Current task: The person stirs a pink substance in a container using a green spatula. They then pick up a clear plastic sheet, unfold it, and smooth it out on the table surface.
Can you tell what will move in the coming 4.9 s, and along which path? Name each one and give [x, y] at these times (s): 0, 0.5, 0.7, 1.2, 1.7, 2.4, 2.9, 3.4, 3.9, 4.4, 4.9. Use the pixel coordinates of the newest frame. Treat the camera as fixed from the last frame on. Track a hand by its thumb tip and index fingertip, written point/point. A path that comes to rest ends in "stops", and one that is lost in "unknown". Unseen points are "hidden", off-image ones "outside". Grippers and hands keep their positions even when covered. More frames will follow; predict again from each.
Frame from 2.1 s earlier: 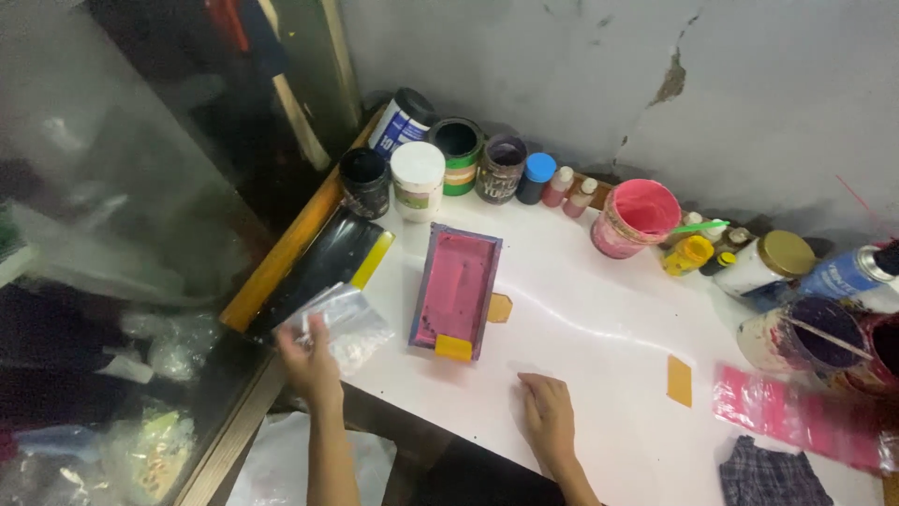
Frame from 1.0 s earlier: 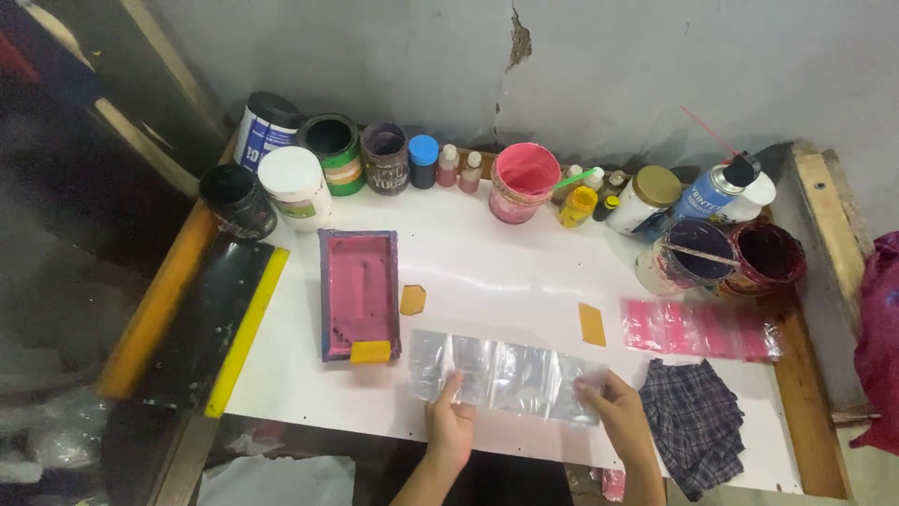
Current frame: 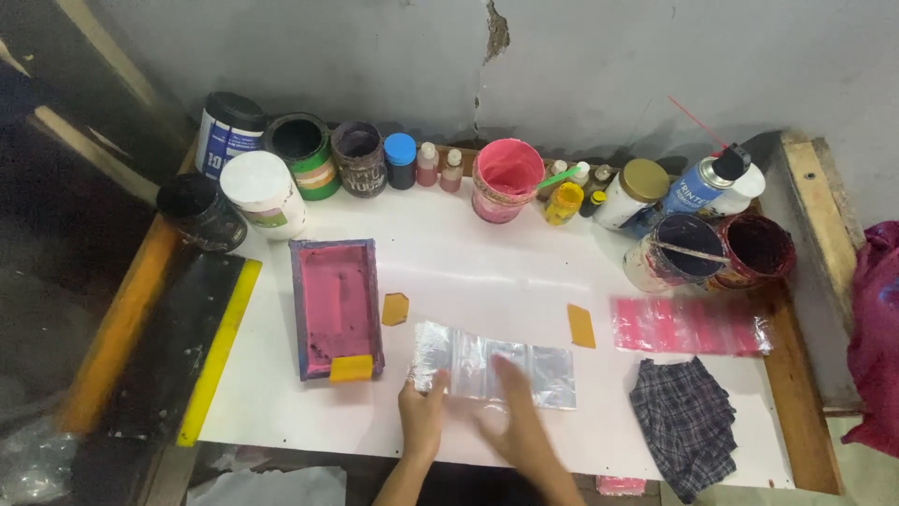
stack of clear plastic sheets: [494, 370] [483, 363] [481, 364] [496, 372] [482, 372] stops
left hand: [444, 370]/[443, 368] [479, 418]/[451, 360] [517, 399]/[472, 343] [424, 385]/[452, 344] [427, 392]/[456, 353] [561, 414]/[555, 391] [536, 375]/[535, 360] [534, 378]/[527, 349] [529, 369]/[519, 355] [514, 365]/[530, 366] [522, 369]/[533, 367]
right hand: [471, 416]/[494, 361] [489, 373]/[495, 343] [492, 388]/[505, 349] [541, 379]/[542, 374] [554, 376]/[560, 369] [587, 361]/[583, 352] [572, 365]/[566, 359] [544, 373]/[542, 367] [568, 367]/[567, 357] [548, 366]/[553, 361] [548, 372]/[558, 352]

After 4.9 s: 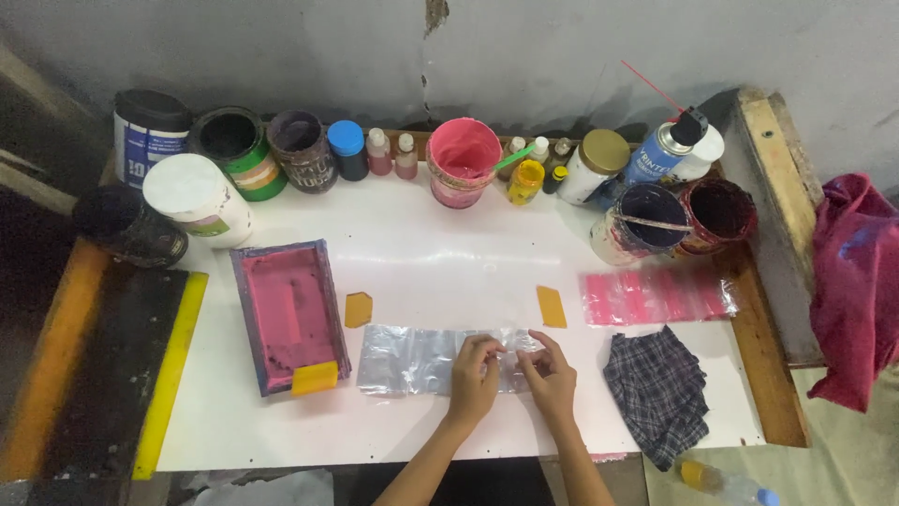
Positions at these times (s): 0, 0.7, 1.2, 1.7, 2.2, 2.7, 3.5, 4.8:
left hand: [493, 356]/[504, 353] [535, 395]/[522, 358] [505, 354]/[501, 355] [493, 350]/[494, 338] [494, 352]/[506, 346] [537, 390]/[521, 350] [526, 375]/[512, 351] [519, 367]/[503, 365]
right hand: [520, 355]/[530, 334] [549, 348]/[532, 341] [544, 343]/[541, 335] [523, 346]/[527, 337] [525, 352]/[530, 331] [523, 349]/[532, 334] [526, 347]/[533, 332] [535, 342]/[534, 329]

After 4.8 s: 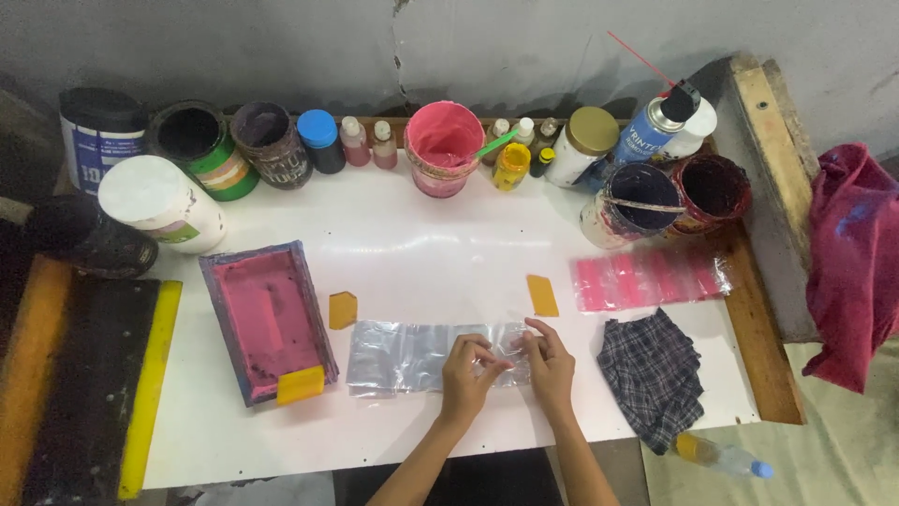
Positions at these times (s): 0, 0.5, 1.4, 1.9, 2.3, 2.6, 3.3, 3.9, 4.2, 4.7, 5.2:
left hand: [510, 363]/[495, 362] [488, 355]/[504, 352] [493, 354]/[482, 327] [494, 354]/[481, 327] [492, 354]/[479, 326] [491, 351]/[486, 333] [490, 353]/[500, 350] [514, 366]/[503, 353] [514, 368]/[502, 353] [499, 354]/[491, 350] [480, 349]/[478, 347]
right hand: [527, 335]/[526, 322] [532, 338]/[526, 324] [514, 341]/[521, 330] [513, 345]/[515, 342] [504, 352]/[518, 332] [509, 344]/[512, 331] [510, 351]/[521, 331] [510, 350]/[522, 330] [509, 351]/[518, 333] [514, 349]/[519, 333] [517, 347]/[519, 332]

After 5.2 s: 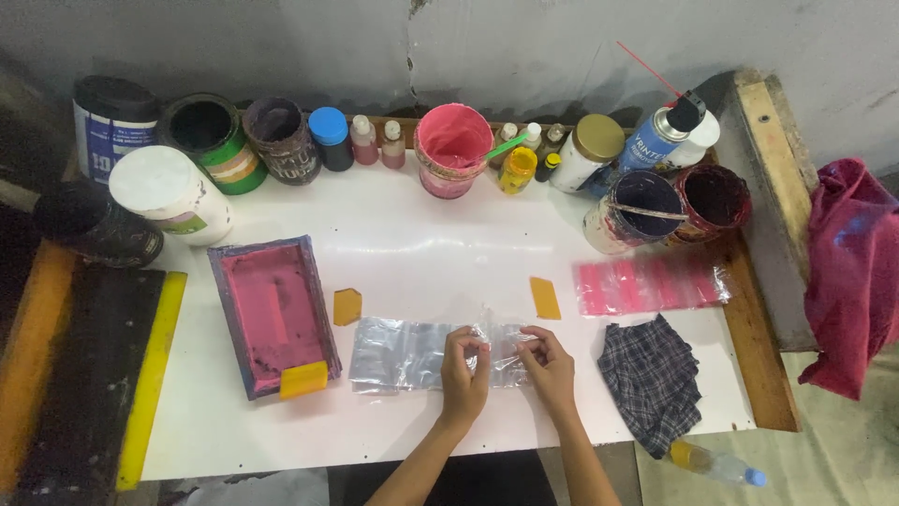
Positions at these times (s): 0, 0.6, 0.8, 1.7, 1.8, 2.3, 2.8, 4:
left hand: [483, 348]/[481, 346] [518, 368]/[504, 340] [497, 353]/[494, 335] [492, 350]/[488, 332] [492, 349]/[487, 332] [501, 356]/[504, 349] [515, 369]/[502, 349] [494, 356]/[490, 354]

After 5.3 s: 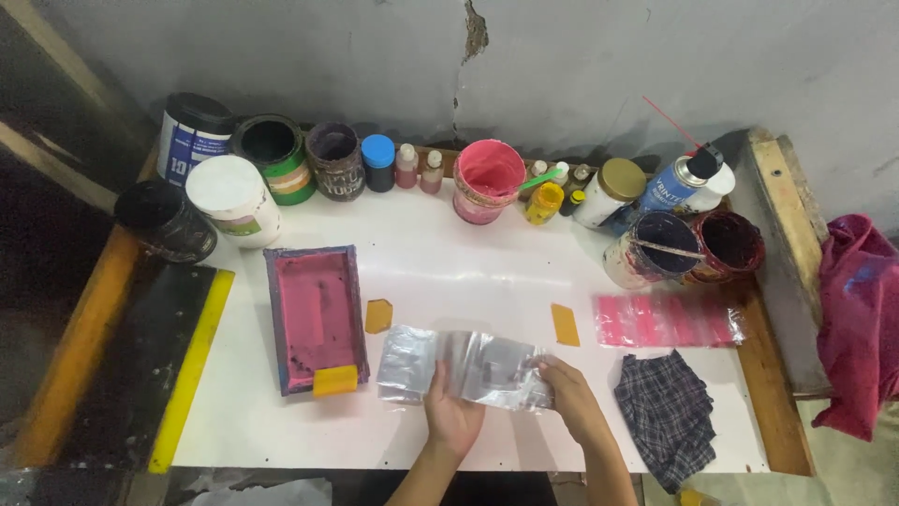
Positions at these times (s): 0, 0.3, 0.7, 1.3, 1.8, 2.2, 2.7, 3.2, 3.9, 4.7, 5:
stack of clear plastic sheets: [428, 365] [428, 365] [428, 365] [428, 365] [428, 365] [428, 365] [428, 365] [428, 365] [428, 365] [428, 365] [494, 372]
thin bunch of clear plastic sheets: [494, 371] [485, 369] [474, 324] [460, 267] [474, 279] [554, 277] [385, 177] [372, 232] [384, 232] stops
single clear plastic sheet: hidden hidden hidden hidden hidden [471, 306] [500, 400] [496, 397] [507, 434] [476, 430] [476, 430]
left hand: [440, 358]/[455, 335] [428, 356]/[423, 328] [434, 302]/[429, 322] [404, 259]/[397, 261] [384, 251]/[381, 241] [452, 346]/[468, 334] [487, 404]/[501, 403] [491, 404]/[503, 397] [459, 422]/[473, 430] [422, 345]/[421, 310] [457, 373]/[460, 329]
right hand: [543, 368]/[523, 368] [563, 372]/[542, 368] [548, 318]/[537, 314] [523, 271]/[513, 268] [557, 289]/[548, 288] [576, 271]/[570, 260] [414, 163]/[406, 173] [444, 220]/[441, 231] [487, 418]/[479, 415] [529, 340]/[528, 325] [504, 378]/[507, 333]

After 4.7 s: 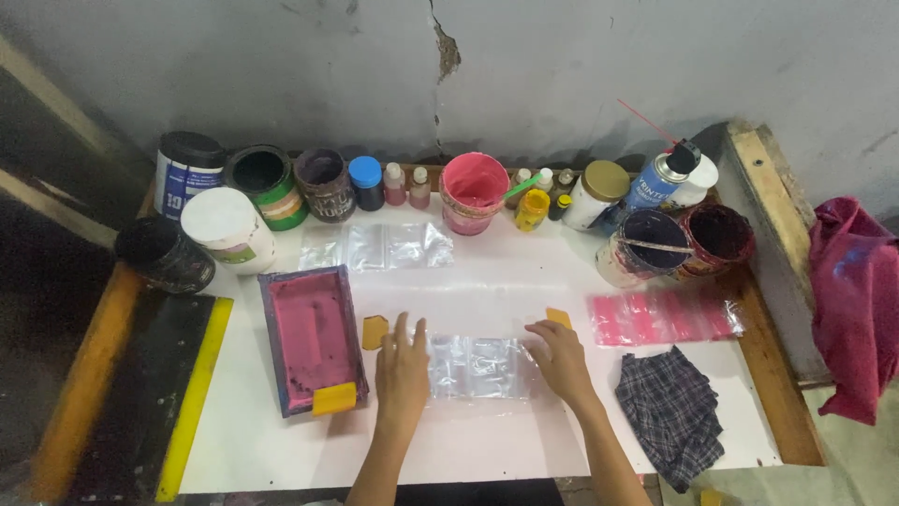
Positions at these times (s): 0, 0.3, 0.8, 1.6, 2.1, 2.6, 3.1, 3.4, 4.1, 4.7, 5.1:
stack of clear plastic sheets: [466, 368] [470, 374] [471, 397] [491, 419] [473, 412] [464, 402] [330, 455] [251, 454] [202, 426] [215, 427] [215, 427]
left hand: [421, 356]/[418, 321] [459, 381]/[460, 337] [467, 408]/[464, 357] [493, 406]/[494, 405] [493, 390]/[486, 381] [461, 412]/[448, 393] [318, 447]/[311, 419] [234, 465]/[214, 448] [196, 453]/[172, 449] [433, 361]/[434, 348] [464, 279]/[449, 263]
right hand: [528, 343]/[526, 328] [505, 383]/[505, 338] [501, 398]/[505, 374] [515, 397]/[512, 342] [491, 405]/[493, 411] [476, 392]/[468, 383] [338, 452]/[341, 408] [263, 442]/[268, 412] [231, 466]/[234, 428] [471, 323]/[466, 316] [486, 291]/[486, 287]

